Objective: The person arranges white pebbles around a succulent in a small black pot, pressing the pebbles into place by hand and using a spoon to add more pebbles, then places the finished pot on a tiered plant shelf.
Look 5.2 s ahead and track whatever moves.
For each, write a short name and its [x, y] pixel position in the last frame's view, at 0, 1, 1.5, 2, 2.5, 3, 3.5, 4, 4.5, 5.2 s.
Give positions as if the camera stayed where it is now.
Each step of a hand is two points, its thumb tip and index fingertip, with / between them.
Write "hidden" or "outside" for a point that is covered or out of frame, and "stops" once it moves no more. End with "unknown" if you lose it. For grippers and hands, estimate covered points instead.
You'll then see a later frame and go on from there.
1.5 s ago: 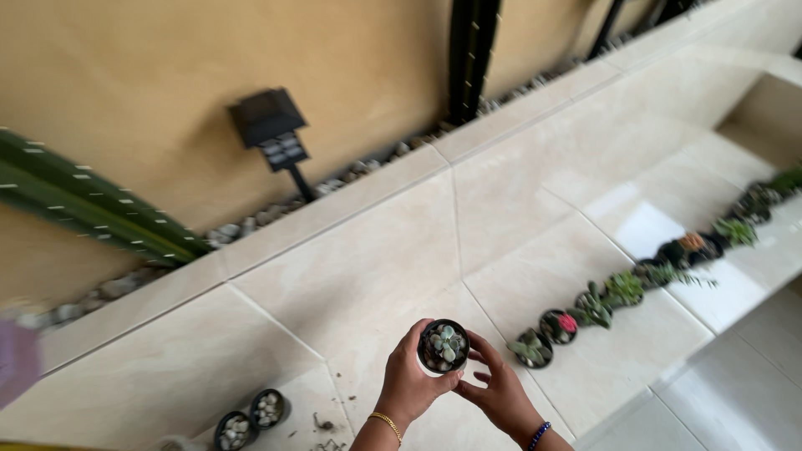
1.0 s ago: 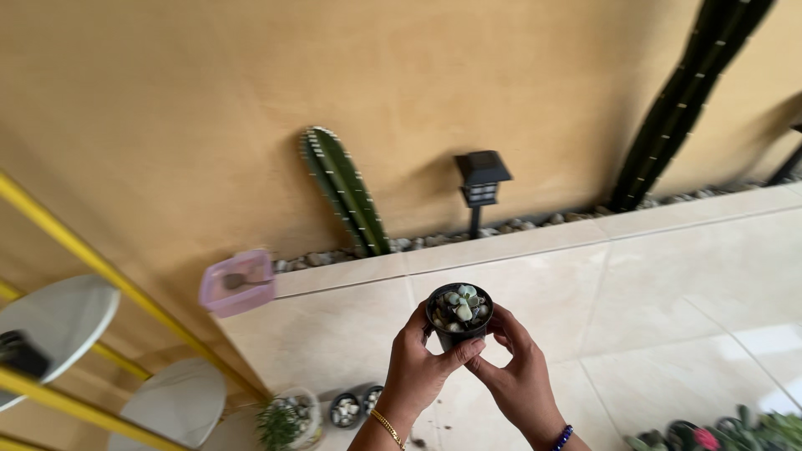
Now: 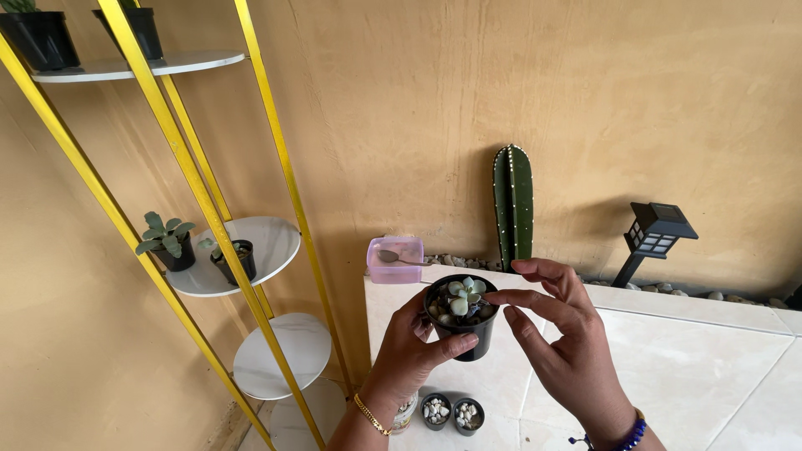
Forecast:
small black pot with pale blue-green succulent and pebbles: [462, 312] [473, 316] [484, 312] [476, 306] [482, 299] [437, 294] [383, 305] [399, 297] [436, 295] [457, 296]
left hand: [473, 341]/[463, 295] [477, 338]/[475, 294] [502, 354]/[482, 291] [500, 341]/[477, 294] [494, 336]/[442, 272] [420, 338]/[383, 291] [386, 342]/[384, 283] [415, 336]/[398, 279] [454, 330]/[430, 273] [482, 328]/[449, 274]
right hand: [509, 314]/[493, 295] [521, 313]/[504, 290] [534, 303]/[521, 277] [478, 353]/[486, 285] [481, 336]/[502, 271] [438, 331]/[433, 285] [398, 344]/[395, 258] [437, 291]/[427, 274] [469, 283]/[468, 275] [502, 302]/[497, 288]

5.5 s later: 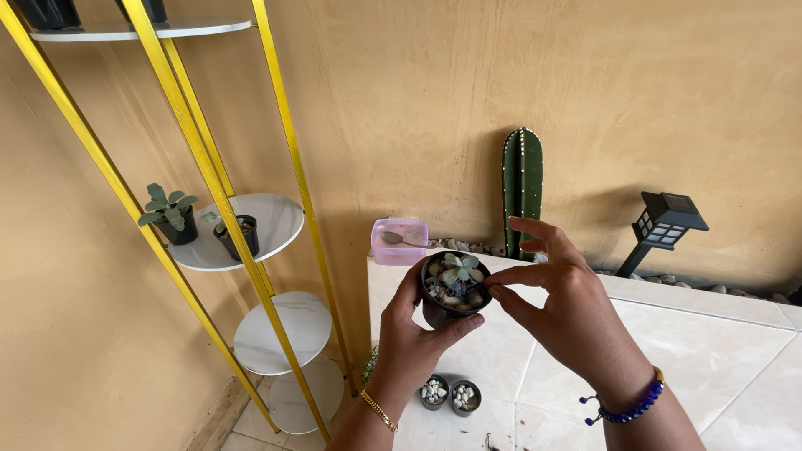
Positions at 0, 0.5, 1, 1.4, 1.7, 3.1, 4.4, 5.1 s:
small black pot with pale blue-green succulent and pebbles: [455, 287] [454, 288] [454, 288] [457, 288] [461, 289] [468, 291] [480, 260] [483, 260]
left hand: [481, 319]/[446, 263] [482, 318]/[445, 263] [482, 319]/[451, 265] [484, 321]/[454, 268] [487, 322]/[462, 272] [492, 316]/[470, 277] [513, 282]/[481, 246] [516, 285]/[486, 245]
right hand: [496, 301]/[487, 276] [485, 297]/[489, 282] [485, 291]/[492, 277] [489, 285]/[498, 258] [476, 291]/[470, 254] [483, 292]/[473, 276] [508, 242]/[507, 221] [513, 245]/[503, 219]

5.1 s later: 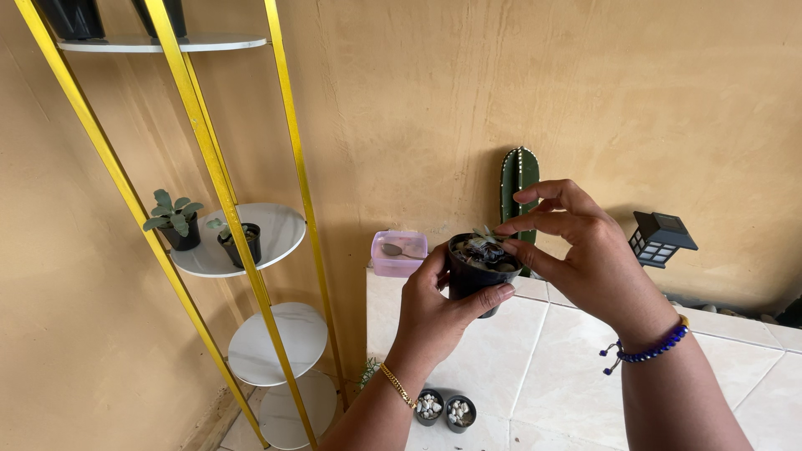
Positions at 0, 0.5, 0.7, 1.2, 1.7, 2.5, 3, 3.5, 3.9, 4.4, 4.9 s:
small black pot with pale blue-green succulent and pebbles: [482, 268] [484, 268] [484, 267] [486, 267] [484, 272] [502, 277] [508, 280] [508, 281] [507, 281] [502, 280] [495, 278]
thin pale succulent leaf: hidden hidden hidden hidden hidden hidden [524, 254] [521, 255] [519, 254] [516, 253] [562, 246]
left hand: [513, 291]/[485, 254] [514, 294]/[487, 257] [513, 294]/[485, 256] [517, 298]/[483, 251] [520, 303]/[486, 253] [534, 313]/[493, 256] [543, 318]/[497, 255] [543, 320]/[500, 256] [543, 320]/[497, 257] [536, 315]/[493, 258] [526, 308]/[483, 253]
right hand: [511, 253]/[502, 229] [511, 240]/[507, 226] [517, 242]/[507, 226] [509, 245]/[509, 226] [509, 268]/[487, 250] [528, 258]/[522, 243] [537, 263]/[530, 246] [535, 261]/[526, 245] [530, 257]/[522, 246] [527, 255]/[522, 246] [574, 253]/[570, 241]

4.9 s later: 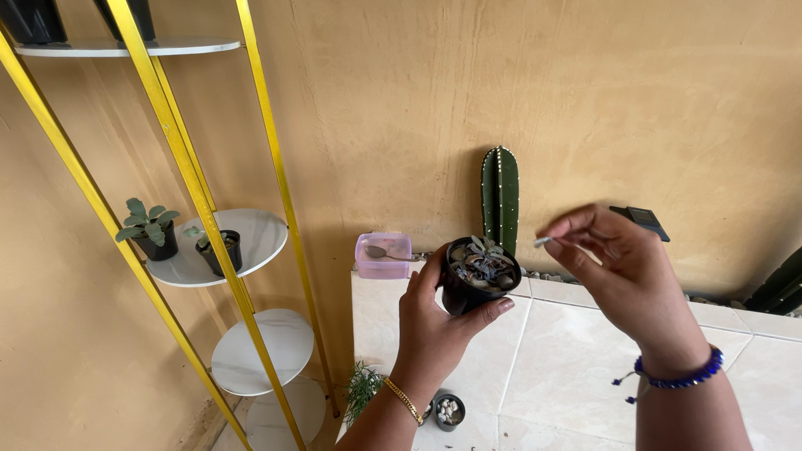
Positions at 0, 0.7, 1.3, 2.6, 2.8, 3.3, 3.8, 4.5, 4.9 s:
small black pot with pale blue-green succulent and pebbles: [479, 274] [499, 302] [487, 292] [478, 286] stops
small green succulent leaf: hidden [504, 269] [551, 254] hidden hidden hidden hidden hidden hidden
left hand: [510, 303]/[466, 250] [525, 351]/[485, 271] [515, 329]/[477, 265] [511, 318]/[468, 263] [510, 316]/[469, 263] [511, 316]/[467, 262] [509, 315]/[464, 255] stops
right hand: [554, 247]/[551, 235] [511, 264]/[494, 263] [565, 249]/[554, 239] [493, 292]/[482, 269] [491, 277]/[484, 262] [490, 271]/[482, 257] [493, 274]/[485, 260] [513, 266]/[498, 250] [490, 297]/[472, 284]

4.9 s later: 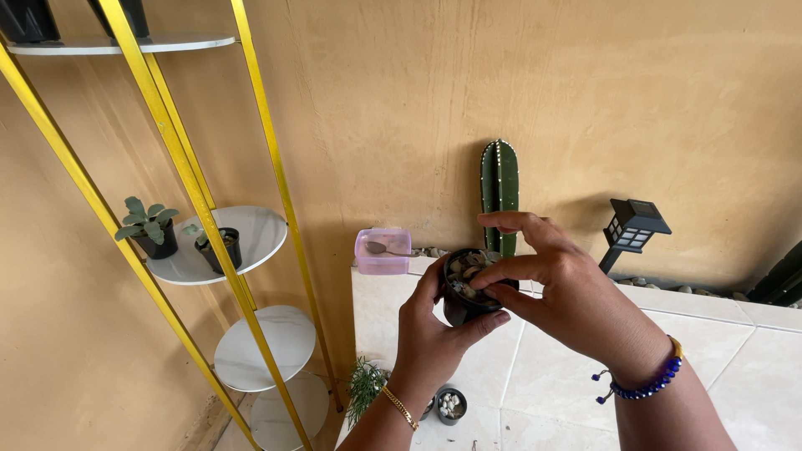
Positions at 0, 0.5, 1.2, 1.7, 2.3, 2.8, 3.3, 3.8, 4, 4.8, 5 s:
small black pot with pale blue-green succulent and pebbles: [477, 286] [475, 295] [459, 321] [443, 343] [440, 344] [414, 308] [376, 296] [353, 284] [357, 272] [245, 173] [245, 63]
left hand: [506, 316]/[464, 260] [505, 325]/[467, 270] [477, 356]/[449, 293] [452, 380]/[441, 313] [446, 387]/[440, 314] [408, 342]/[415, 281] [365, 321]/[336, 259] [342, 309]/[305, 259] [338, 308]/[294, 253] [212, 197]/[211, 165] [148, 190]/[142, 153]
right hand: [493, 297]/[474, 284] [478, 305]/[467, 295] [468, 342]/[464, 286] [445, 367]/[454, 321] [454, 361]/[466, 318] [413, 361]/[422, 313] [379, 336]/[394, 293] [357, 323]/[372, 278] [357, 311]/[369, 266] [251, 202]/[264, 165] [229, 84]/[261, 54]

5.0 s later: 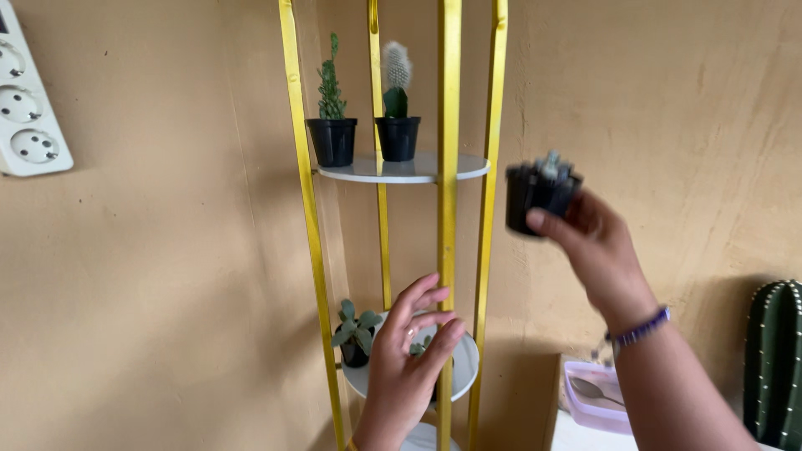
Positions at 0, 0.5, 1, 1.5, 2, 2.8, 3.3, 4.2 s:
small black pot with pale blue-green succulent and pebbles: [540, 197] [480, 129] [475, 137] [472, 141] [472, 141] hidden hidden hidden
left hand: [461, 328]/[436, 279] [372, 336]/[356, 299] [369, 339]/[357, 308] [374, 346]/[361, 314] [422, 397]/[442, 376] outside outside outside
right hand: [535, 218]/[550, 188] [478, 140]/[495, 124] [481, 145]/[494, 128] [481, 145]/[495, 130] [580, 338]/[560, 322] unknown

